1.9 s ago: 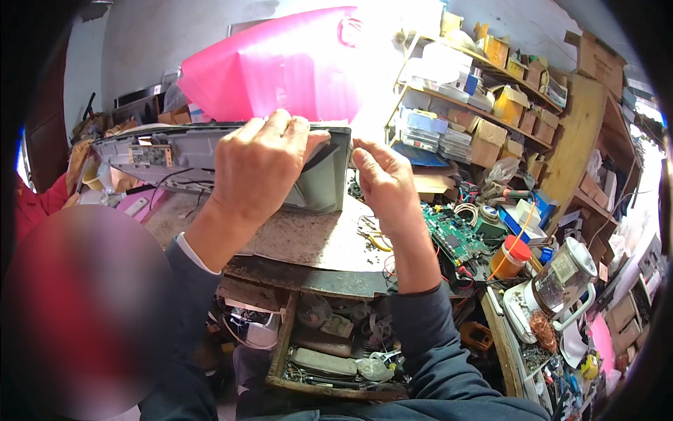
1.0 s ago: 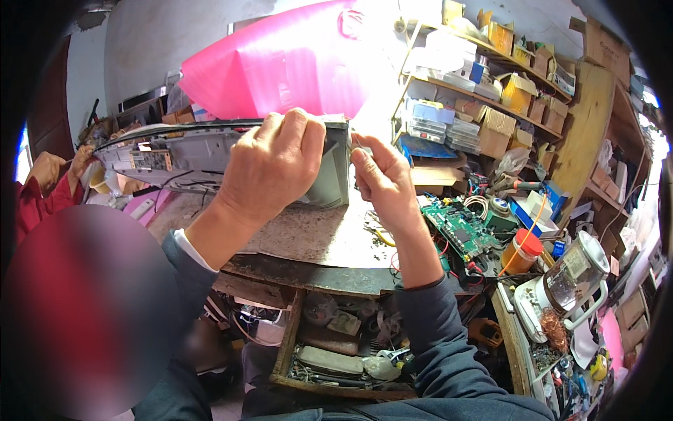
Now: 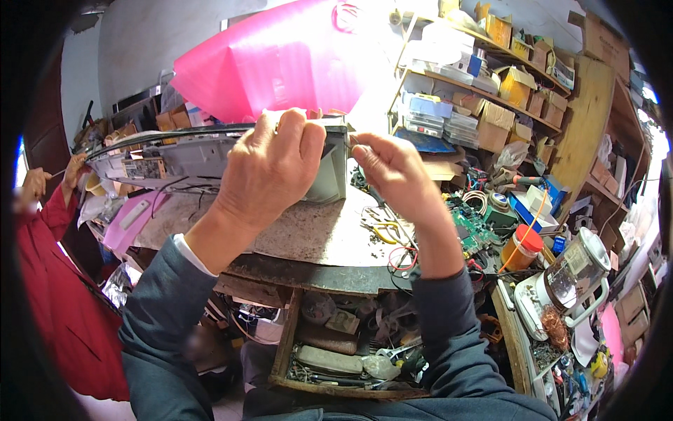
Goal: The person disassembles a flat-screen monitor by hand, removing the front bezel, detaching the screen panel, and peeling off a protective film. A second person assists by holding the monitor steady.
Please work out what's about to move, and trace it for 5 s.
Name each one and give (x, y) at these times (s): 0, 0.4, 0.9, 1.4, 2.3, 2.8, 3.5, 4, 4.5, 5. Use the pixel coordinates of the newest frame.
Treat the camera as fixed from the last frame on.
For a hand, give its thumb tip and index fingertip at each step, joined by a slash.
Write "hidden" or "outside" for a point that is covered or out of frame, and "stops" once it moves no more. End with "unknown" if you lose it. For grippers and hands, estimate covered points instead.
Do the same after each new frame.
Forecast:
flat-screen monitor: (205, 159) (210, 160) (212, 160) (211, 161) (216, 159) (218, 168) (203, 183) (191, 193) (179, 198) (171, 197)
black monitor bezel frame: (208, 129) (213, 132) (215, 132) (213, 133) (217, 130) (219, 140) (206, 159) (190, 168) (177, 172) (166, 170)
small metal pry tool: (350, 144) (353, 154) (352, 161) (351, 160) (353, 158) (357, 161) (345, 179) (353, 187) (343, 188) (341, 170)
left hand: (302, 132)/(296, 139) (306, 138)/(301, 142) (304, 135)/(302, 137) (307, 136)/(304, 137) (311, 136)/(309, 135) (312, 143)/(309, 143) (291, 167)/(286, 172) (289, 174)/(283, 183) (287, 178)/(269, 190) (268, 176)/(254, 188)
right hand: (350, 150)/(343, 148) (353, 165)/(350, 147) (352, 171)/(350, 151) (352, 170)/(350, 150) (351, 166)/(354, 147) (353, 170)/(348, 159) (344, 189)/(342, 171) (352, 193)/(347, 179) (334, 198)/(336, 182) (334, 185)/(329, 173)

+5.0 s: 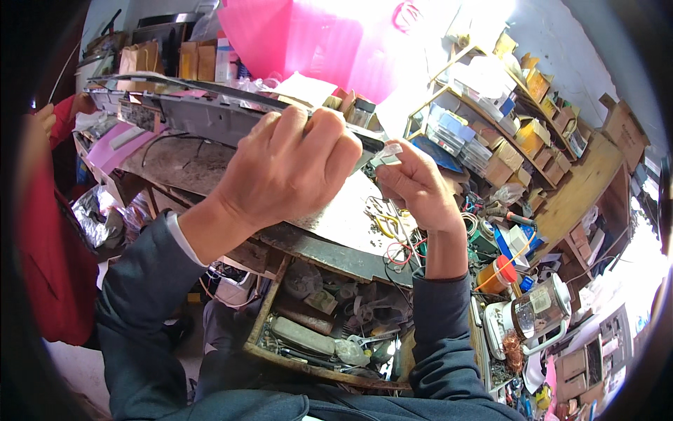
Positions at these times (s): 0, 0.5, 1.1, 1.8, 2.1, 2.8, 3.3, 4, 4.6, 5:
flat-screen monitor: (214, 122) (215, 114) (223, 116) (191, 133) (182, 133) (188, 131) (196, 134) (203, 133) (239, 137) (254, 135)
black monitor bezel frame: (221, 91) (224, 85) (233, 87) (191, 107) (185, 108) (199, 100) (212, 98) (215, 97) (252, 105) (261, 118)
small metal pry tool: (386, 156) (373, 159) (371, 157) (384, 179) (375, 183) (375, 185) (366, 176) (352, 164) (364, 173) (366, 175)
left hand: (334, 137)/(319, 144) (337, 130)/(312, 127) (340, 131)/(315, 140) (309, 152)/(293, 142) (294, 150)/(272, 142) (299, 147)/(282, 142) (289, 138)/(279, 131) (330, 152)/(276, 138) (355, 159)/(309, 141) (358, 164)/(317, 144)
right hand: (377, 168)/(371, 155) (361, 165)/(365, 153) (363, 162)/(362, 159) (379, 180)/(375, 171) (372, 183)/(376, 182) (367, 183)/(365, 176) (358, 176)/(359, 178) (347, 175)/(344, 167) (360, 184)/(357, 169) (361, 181)/(358, 170)

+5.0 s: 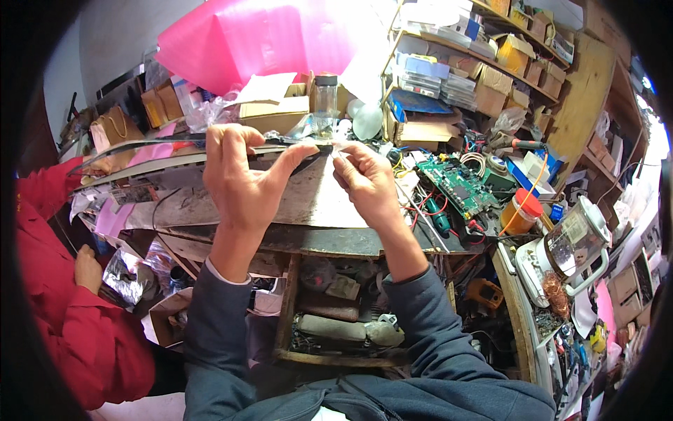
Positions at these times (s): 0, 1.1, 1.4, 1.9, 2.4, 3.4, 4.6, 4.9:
flat-screen monitor: (196, 160) (188, 200) (197, 204) (201, 208) (199, 209) (217, 208) (213, 205) (210, 206)
black monitor bezel frame: (196, 142) (186, 190) (195, 199) (199, 206) (197, 206) (217, 208) (209, 206) (206, 206)
small metal pry tool: (335, 151) hidden hidden hidden hidden (369, 229) hidden hidden
left hand: (309, 144)/(257, 143) (325, 218)/(294, 216) (320, 245)/(305, 243) (319, 268)/(306, 244) (303, 278)/(302, 253) (287, 279)/(285, 263) (286, 282)/(287, 274) (284, 282)/(285, 274)
right hand: (331, 159)/(325, 148) (358, 204)/(351, 182) (366, 219)/(361, 197) (377, 219)/(374, 227) (363, 223)/(363, 228) (346, 239)/(349, 237) (312, 285)/(321, 266) (316, 284)/(322, 263)

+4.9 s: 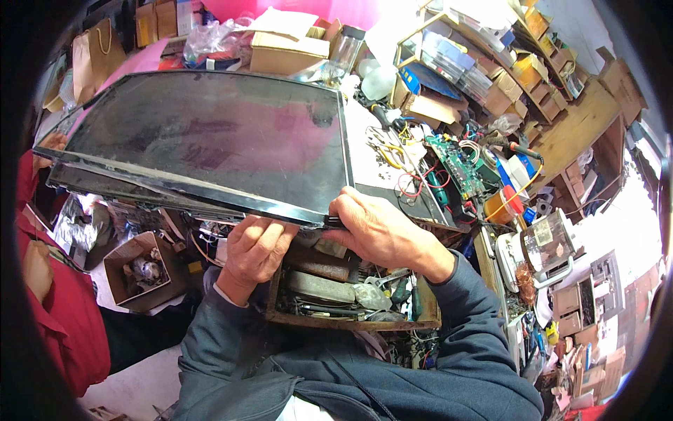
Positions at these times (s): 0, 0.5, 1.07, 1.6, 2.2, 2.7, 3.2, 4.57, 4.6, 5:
flat-screen monitor: (210, 135) (209, 135) (211, 136) (207, 137) (204, 137) (208, 148) (189, 143) (193, 137) stops
black monitor bezel frame: (208, 133) (206, 128) (207, 130) (202, 124) (198, 132) (202, 121) (183, 123) (206, 132) (207, 131) (203, 137)
left hand: (285, 234)/(292, 224) (285, 236)/(295, 222) (285, 240)/(295, 223) (285, 235)/(297, 220) (286, 237)/(298, 222) (287, 242)/(300, 225) (274, 238)/(269, 210) (302, 246)/(266, 189) (301, 248)/(265, 190) (296, 256)/(288, 212)
right hand: (327, 239)/(338, 216) (329, 238)/(342, 215) (331, 240)/(342, 215) (333, 236)/(348, 214) (335, 238)/(343, 212) (357, 176)/(373, 151) (348, 192)/(368, 173) (338, 101)/(345, 97) (337, 101)/(343, 97) (332, 100)/(341, 97)

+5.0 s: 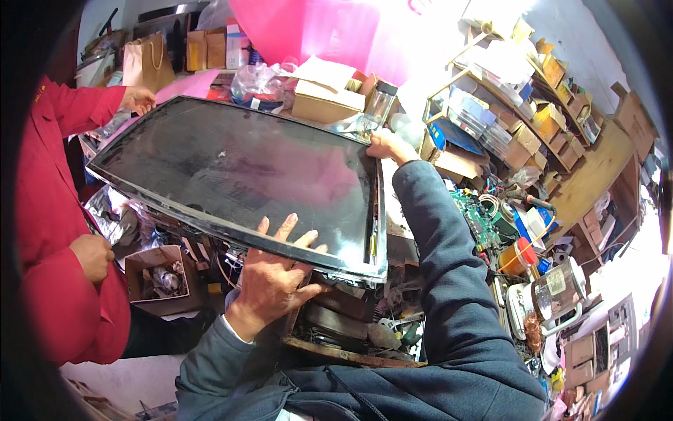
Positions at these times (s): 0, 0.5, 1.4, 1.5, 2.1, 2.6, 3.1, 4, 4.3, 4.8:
flat-screen monitor: (247, 171) (265, 173) (290, 179) (290, 179) (290, 191) (295, 190) (257, 187) (251, 178) (246, 179) (241, 181)
black monitor bezel frame: (247, 171) (255, 174) (262, 177) (262, 176) (258, 194) (265, 193) (255, 191) (250, 181) (246, 179) (241, 181)
left hand: (321, 289)/(319, 250) (367, 302)/(370, 266) (348, 284)/(367, 267) (348, 284)/(367, 269) (327, 303)/(354, 287) (338, 319)/(353, 285) (339, 319)/(348, 293) (352, 313)/(360, 290) (354, 313)/(360, 288) (349, 316)/(361, 294)
right hand: (367, 152)/(375, 149) (373, 151)/(379, 146) (369, 146)/(369, 143) (372, 147)/(372, 143) (374, 160)/(371, 156) (371, 159)/(378, 163) (358, 154)/(355, 156) (369, 151)/(366, 151) stops

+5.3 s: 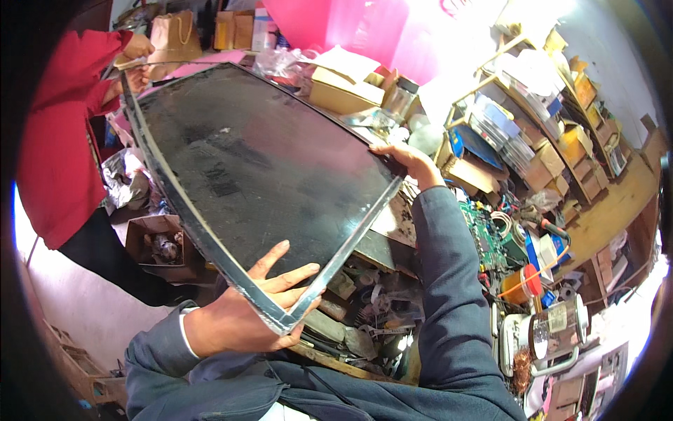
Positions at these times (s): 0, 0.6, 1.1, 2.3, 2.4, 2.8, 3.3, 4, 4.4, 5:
black monitor bezel frame: (256, 165) (270, 159) (271, 150) (258, 137) (258, 132) (260, 119) (224, 99) (190, 54) hidden hidden
left hand: (303, 321)/(323, 299) (302, 330)/(318, 292) (287, 300)/(314, 295) (287, 309)/(324, 285) (285, 307)/(320, 283) (282, 325)/(297, 274) (217, 261)/(214, 201) (203, 156)/(206, 98) (182, 147)/(190, 121) (147, 183)/(147, 177)
right hand: (381, 149)/(376, 150) (375, 156)/(389, 161) (380, 135)/(398, 143) (387, 71)/(407, 74) (391, 69)/(410, 74) (380, 95)/(395, 108) (368, 84)/(376, 97) (414, 174)/(414, 176) (422, 175)/(426, 177) (372, 170)/(377, 169)

